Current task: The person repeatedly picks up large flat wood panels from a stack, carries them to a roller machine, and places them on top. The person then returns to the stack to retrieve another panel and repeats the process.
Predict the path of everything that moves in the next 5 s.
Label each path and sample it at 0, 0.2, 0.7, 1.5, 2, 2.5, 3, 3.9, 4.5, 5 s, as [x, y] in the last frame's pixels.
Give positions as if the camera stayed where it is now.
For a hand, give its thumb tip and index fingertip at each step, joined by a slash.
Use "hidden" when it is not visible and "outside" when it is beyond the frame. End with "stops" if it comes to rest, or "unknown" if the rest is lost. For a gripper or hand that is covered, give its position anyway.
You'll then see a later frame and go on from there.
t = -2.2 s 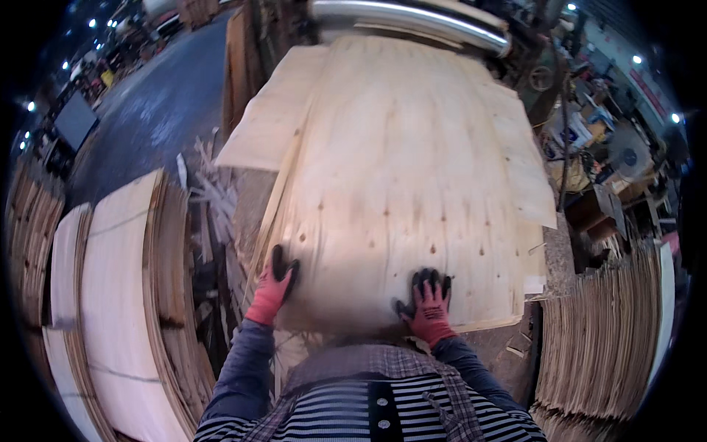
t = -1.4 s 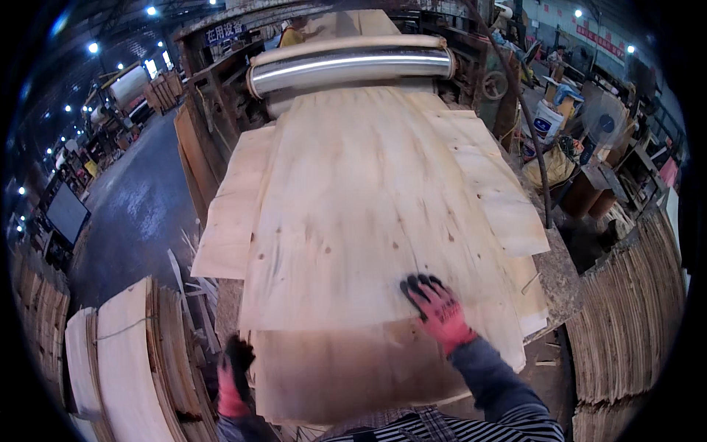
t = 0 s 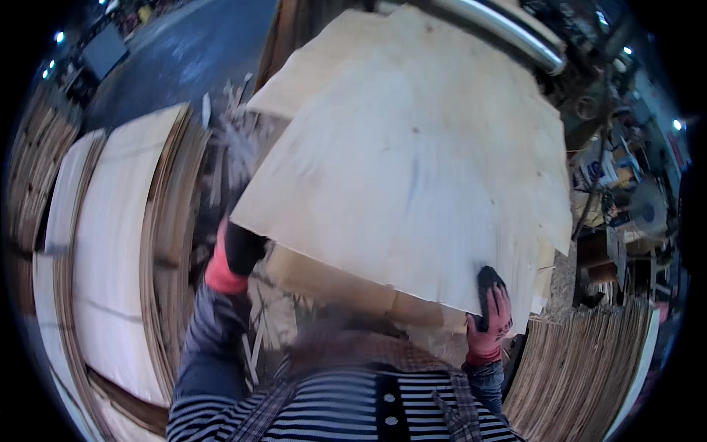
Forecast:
whitish veneer sheet with grey streaks: [403, 166] [456, 115] [465, 63] hidden hidden hidden hidden hidden hidden hidden
tan veneer sheet with a split: [348, 290] [348, 290] [348, 290] [398, 196] [417, 74] [443, 26] [443, 26] hidden hidden hidden
veneer sheet with swirled grain: hidden hidden hidden [304, 213] [304, 213] [304, 213] [415, 175] [438, 99] [449, 50] hidden
tan veneer sheet with yellow patches: hidden hidden hidden hidden hidden hidden hidden [378, 266] [378, 266] [413, 179]
left hand: [268, 215]/[270, 184] [279, 253]/[267, 237] [279, 264]/[266, 251] [313, 356]/[329, 301] [312, 165]/[317, 158] [303, 251]/[291, 214] [287, 246]/[282, 217] [297, 182]/[287, 161] [305, 274]/[288, 237] [312, 252]/[314, 216]
right hand: [460, 314]/[480, 287] [464, 243]/[475, 218] [438, 184]/[451, 163] [436, 356]/[460, 334] [440, 233]/[453, 211] [437, 152]/[451, 133] [403, 286]/[432, 263] [426, 219]/[446, 200] [421, 205]/[441, 181] [403, 330]/[432, 294]

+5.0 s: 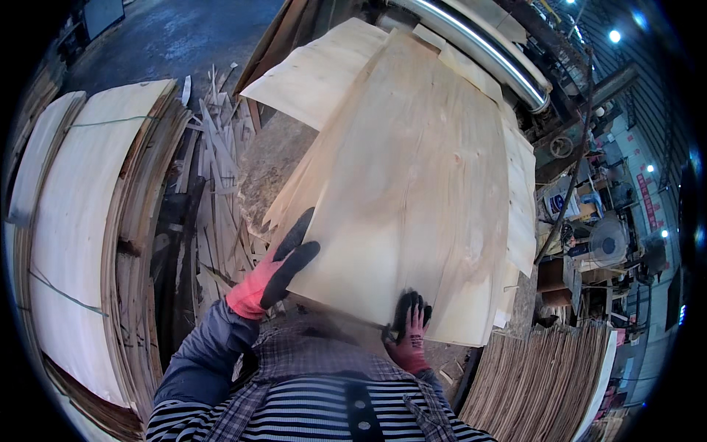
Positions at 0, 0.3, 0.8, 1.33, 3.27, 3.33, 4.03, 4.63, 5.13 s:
tan veneer sheet with yellow patches: [409, 193] [414, 182] [438, 123] [479, 84] hidden hidden hidden hidden hidden
tan veneer sheet with cracks: hidden hidden [367, 267] [436, 191] [466, 73] [466, 73] hidden hidden hidden
beige veneer sheet with pale streaks: hidden hidden hidden hidden [466, 160] [456, 175] [454, 222] [487, 103] [490, 55]
beige veneer sheet with one knot: hidden hidden hidden hidden hidden hidden hidden [385, 229] [421, 180]
left hand: [314, 255]/[313, 219] [301, 257]/[299, 223] [276, 263]/[274, 242] [282, 250]/[279, 232] [267, 278]/[258, 245] [271, 267]/[260, 235] [314, 201]/[309, 143] [283, 268]/[270, 225] [333, 258]/[340, 248]
right hand: [380, 338]/[408, 304] [371, 338]/[396, 306] [390, 194]/[411, 178] [398, 236]/[419, 217] [416, 273]/[441, 253] [418, 292]/[443, 274] [406, 337]/[428, 310] [448, 183]/[459, 169] [398, 322]/[415, 294]

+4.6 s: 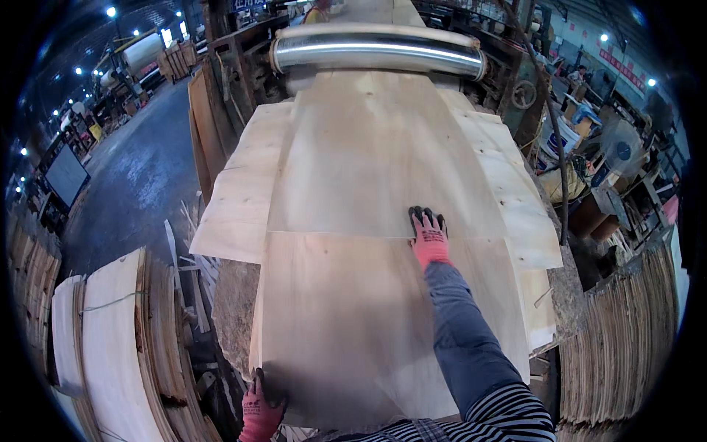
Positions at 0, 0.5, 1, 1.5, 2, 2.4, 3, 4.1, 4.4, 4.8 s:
beige veneer sheet with pale streaks: [376, 155] [331, 100] hidden hidden hidden hidden hidden hidden hidden hidden
beige veneer sheet with one knot: [370, 320] [372, 265] [351, 310] [353, 247] [357, 283] [308, 334] stops
left hand: [285, 399]/[256, 371] [292, 404]/[303, 387] [272, 431]/[268, 400] [264, 390]/[261, 379] [240, 408]/[242, 394] outside outside outside outside outside
right hand: [414, 237]/[418, 215] [421, 399]/[429, 368] [413, 421]/[414, 408] [399, 382]/[407, 354] [391, 423]/[403, 393] outside/[307, 427] outside outside outside outside

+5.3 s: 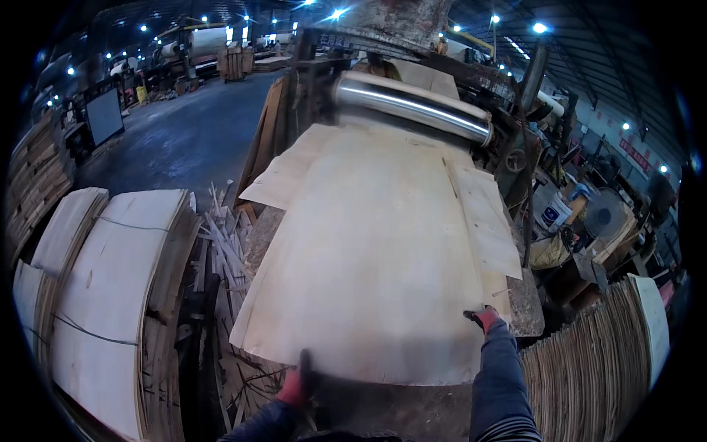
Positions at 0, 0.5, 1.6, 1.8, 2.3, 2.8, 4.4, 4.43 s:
bunch of cream veneer sheets: [370, 249] [64, 331] [64, 331] [64, 331] [64, 331] hidden hidden hidden
bunch of cream veneer sheets with a knot: [110, 293] [110, 293] [94, 344] [118, 341] [195, 287] [358, 240] [355, 194] [355, 194]
bunch of pinkish tan veneer sheets: hidden hidden hidden [55, 359] [55, 359] [55, 359] [95, 340] [92, 339]
left hand: [320, 362]/[310, 349] [226, 360]/[230, 355] [123, 417]/[126, 415] [141, 438]/[149, 425] [197, 419]/[224, 399] [294, 361]/[293, 348] [121, 427]/[132, 441] [120, 426]/[131, 439]
right hand: [465, 314]/[477, 312] [330, 274]/[339, 238] [121, 369]/[126, 379] [151, 342]/[158, 346] [209, 320]/[216, 297] [478, 297]/[471, 289] [163, 372]/[168, 363] [156, 375]/[161, 372]

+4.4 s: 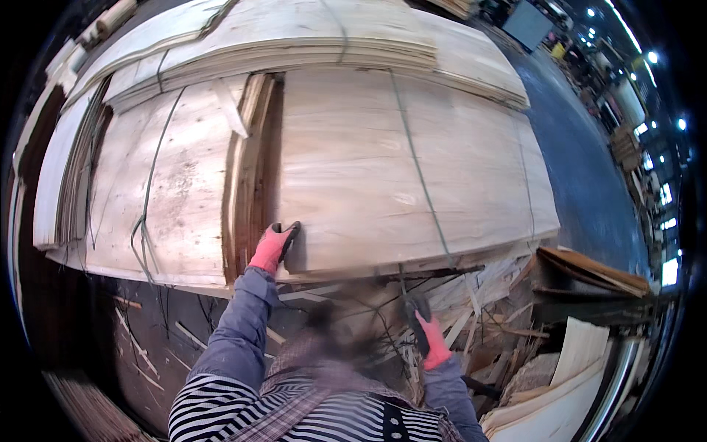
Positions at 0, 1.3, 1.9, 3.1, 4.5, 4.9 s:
bunch of pinkish tan veneer sheets: [409, 171] [410, 235] [514, 383] outside [535, 420] [535, 420]
left hand: [298, 226]/[280, 228] [305, 236]/[301, 231] [361, 374]/[377, 385] outside outside [540, 392]/[542, 383]
right hand: [414, 312]/[412, 303] [473, 337]/[459, 330] outside outside outside outside

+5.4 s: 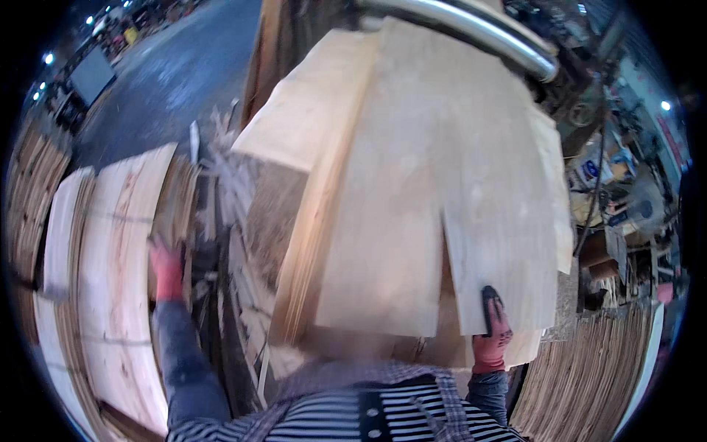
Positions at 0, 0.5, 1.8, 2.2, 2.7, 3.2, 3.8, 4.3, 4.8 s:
greyish veneer sheet with a long split: [436, 182] [455, 129] hidden hidden hidden hidden hidden hidden hidden
tan veneer sheet with a short split: hidden [403, 279] [435, 230] [468, 152] [468, 78] hidden hidden hidden hidden
veneer sheet with oval holes: hidden hidden hidden [397, 310] [397, 310] [466, 246] [492, 133] [509, 87] [509, 87]
left hand: [184, 234]/[172, 223] [315, 324]/[305, 291] [306, 340]/[307, 313] [302, 330]/[289, 297] [308, 326]/[296, 292] [366, 387]/[357, 310] [320, 325]/[313, 295] [313, 320]/[297, 289] [327, 307]/[330, 286]
right hand: [480, 324]/[491, 299] [465, 239]/[475, 209] [465, 369]/[490, 345] [459, 256]/[475, 231] [434, 225]/[451, 200] [431, 372]/[458, 345] [447, 253]/[460, 223] [424, 243]/[443, 212] [421, 313]/[453, 282]

